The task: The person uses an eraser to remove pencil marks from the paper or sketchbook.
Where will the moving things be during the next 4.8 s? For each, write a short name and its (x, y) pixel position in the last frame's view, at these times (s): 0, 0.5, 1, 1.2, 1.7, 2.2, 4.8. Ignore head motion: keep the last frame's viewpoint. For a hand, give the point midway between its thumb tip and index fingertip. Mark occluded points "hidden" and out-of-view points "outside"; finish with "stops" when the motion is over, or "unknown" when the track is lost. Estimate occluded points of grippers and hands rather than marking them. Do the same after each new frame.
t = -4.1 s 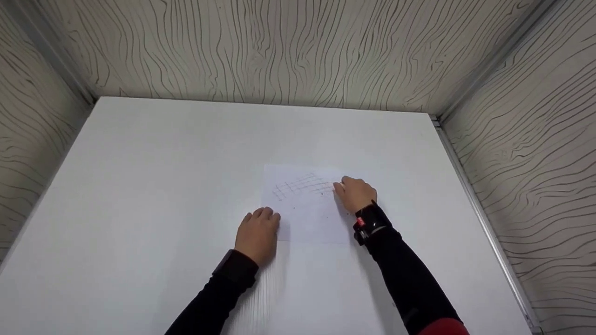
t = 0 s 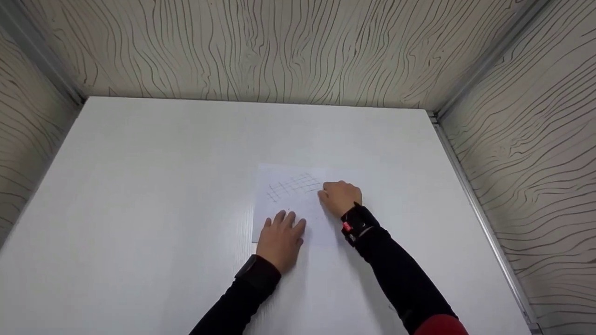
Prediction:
small white eraser: hidden hidden (327, 191) (343, 187) (319, 194) (305, 195) (331, 185)
left hand: (310, 237) (309, 239) (309, 237) (309, 238) (311, 242) (295, 235) (295, 234)

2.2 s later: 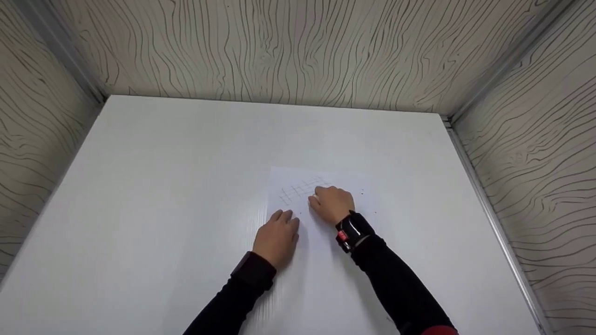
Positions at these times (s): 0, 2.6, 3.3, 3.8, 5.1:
small white eraser: (315, 195) (340, 187) (326, 189) (318, 192) (328, 185)
right hand: (323, 208) (344, 200) (333, 200) (330, 201) (335, 196)

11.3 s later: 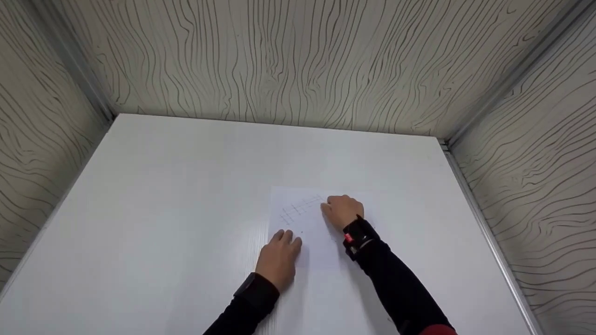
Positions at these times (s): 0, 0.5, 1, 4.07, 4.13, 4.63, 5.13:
small white eraser: hidden hidden (323, 205) (294, 217) (296, 212) (294, 207) (291, 205)

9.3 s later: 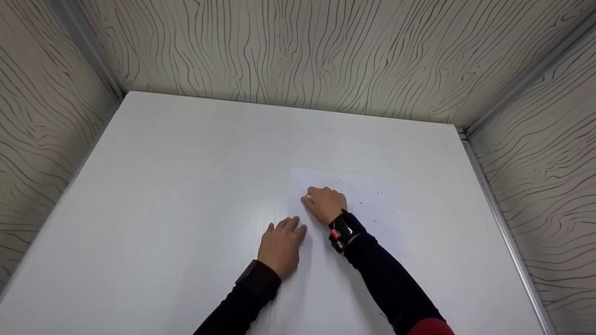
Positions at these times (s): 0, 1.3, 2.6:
left hand: (307, 241) (308, 232) (319, 237)
right hand: (317, 206) (318, 210) (329, 204)

